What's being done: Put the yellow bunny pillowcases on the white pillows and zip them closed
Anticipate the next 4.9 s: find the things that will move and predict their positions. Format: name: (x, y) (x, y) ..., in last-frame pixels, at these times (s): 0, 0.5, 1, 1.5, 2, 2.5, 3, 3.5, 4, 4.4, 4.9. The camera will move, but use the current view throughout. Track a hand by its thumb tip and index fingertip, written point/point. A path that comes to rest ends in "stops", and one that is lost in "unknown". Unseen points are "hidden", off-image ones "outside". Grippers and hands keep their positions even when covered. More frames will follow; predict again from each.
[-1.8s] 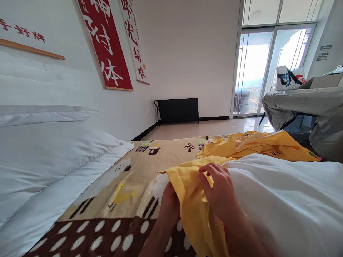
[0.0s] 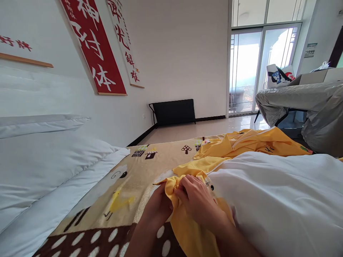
yellow bunny pillowcase: (189, 211) (186, 210) (192, 211) (194, 210) (195, 209) (193, 209) (194, 210) (196, 211) (192, 211) (189, 212) (187, 216)
left hand: (175, 182)/(177, 185) (172, 179)/(173, 183) (187, 193)/(186, 175) (188, 187)/(188, 189) (188, 187)/(184, 194) (184, 189)/(181, 190) (186, 191)/(184, 193) (188, 198)/(181, 207) (183, 189)/(178, 193) (175, 194)/(167, 200) (175, 191)/(175, 191)
right hand: (178, 190)/(180, 194) (181, 206)/(186, 209) (186, 182)/(184, 185) (191, 184)/(186, 183) (190, 180)/(187, 184) (189, 176)/(186, 178) (191, 182)/(186, 184) (195, 181)/(191, 182) (185, 187)/(183, 187) (180, 190)/(182, 196) (177, 197)/(178, 203)

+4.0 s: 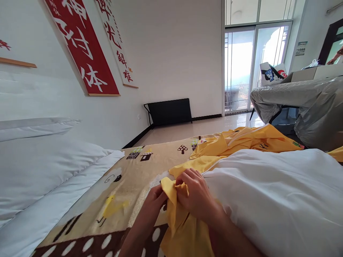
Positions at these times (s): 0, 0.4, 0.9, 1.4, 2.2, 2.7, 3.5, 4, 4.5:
yellow bunny pillowcase: (186, 213) (184, 214) (181, 218) (180, 219) (177, 218) (184, 215) (186, 213) stops
left hand: (176, 191)/(172, 196) (169, 197)/(161, 203) (169, 194)/(169, 193) unknown
right hand: (179, 189)/(176, 189) (174, 192)/(176, 199) (171, 200)/(172, 205) (173, 200)/(176, 204) (171, 210)/(171, 213) (176, 191)/(172, 190) (181, 182)/(181, 186) (178, 187)/(178, 192) (179, 183)/(181, 189)

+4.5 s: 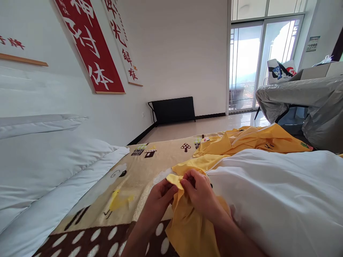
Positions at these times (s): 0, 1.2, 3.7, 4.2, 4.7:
yellow bunny pillowcase: (191, 211) (188, 215) (182, 235) (177, 230) (174, 230)
white pillow: (280, 197) (280, 197) (280, 197) (279, 206) (278, 208)
left hand: (182, 189)/(182, 181) (175, 183)/(173, 193) (136, 190)/(134, 193) stops
right hand: (183, 181)/(185, 187) (178, 185)/(176, 190) outside/(213, 252) (199, 240)/(195, 238) (180, 253)/(180, 245)

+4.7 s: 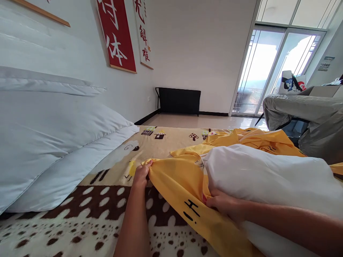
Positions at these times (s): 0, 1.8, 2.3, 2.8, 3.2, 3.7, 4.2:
yellow bunny pillowcase: (192, 194) (193, 177) (196, 167) (201, 183) (202, 189) (220, 191) (202, 192)
white pillow: (273, 194) (270, 189) (281, 183) (302, 202) (320, 210) outside outside
left hand: (153, 161)/(153, 164) (142, 150)/(148, 160) (197, 178)/(195, 182) (201, 185)/(202, 180) (197, 186)/(196, 179) unknown
right hand: (203, 206)/(199, 203) (204, 188)/(201, 178) (212, 184)/(209, 177) (220, 189)/(223, 189) (229, 215)/(227, 213) (255, 184)/(255, 182) (249, 195)/(235, 178)

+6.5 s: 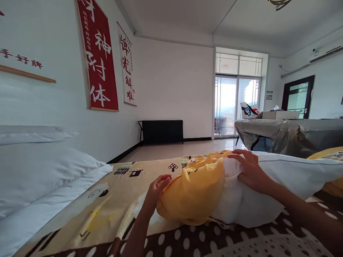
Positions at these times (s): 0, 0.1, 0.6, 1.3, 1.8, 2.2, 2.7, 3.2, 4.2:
yellow bunny pillowcase: (192, 191) (191, 192) (187, 195) (189, 193) (196, 200) (197, 196) (201, 202) (202, 210) (207, 189)
white pillow: (263, 186) (260, 186) (241, 183) (237, 183) (248, 192) (250, 195) stops
left hand: (171, 178)/(171, 177) (172, 181)/(172, 180) (171, 185)/(173, 190) (173, 186)/(173, 178) (187, 194)/(187, 195) (180, 188)/(176, 198) (178, 190)/(175, 200) (194, 205)/(196, 193) (192, 212)/(187, 195)
right hand: (240, 172)/(227, 159) (234, 172)/(221, 161) (190, 167)/(189, 167) (192, 172)/(192, 175) (195, 183)/(195, 181) (201, 169)/(211, 170) (194, 180)/(202, 177) (200, 191)/(196, 191) (218, 145)/(224, 150)

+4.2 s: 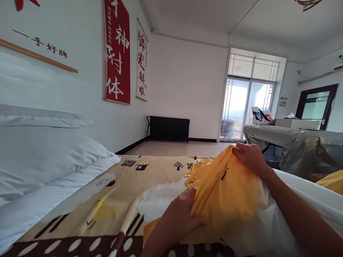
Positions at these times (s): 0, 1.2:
yellow bunny pillowcase: (222, 196) (210, 192)
white pillow: (284, 213) (282, 200)
left hand: (205, 219)/(200, 200) (182, 199)/(182, 192)
right hand: (235, 149)/(241, 155) (257, 176)/(252, 168)

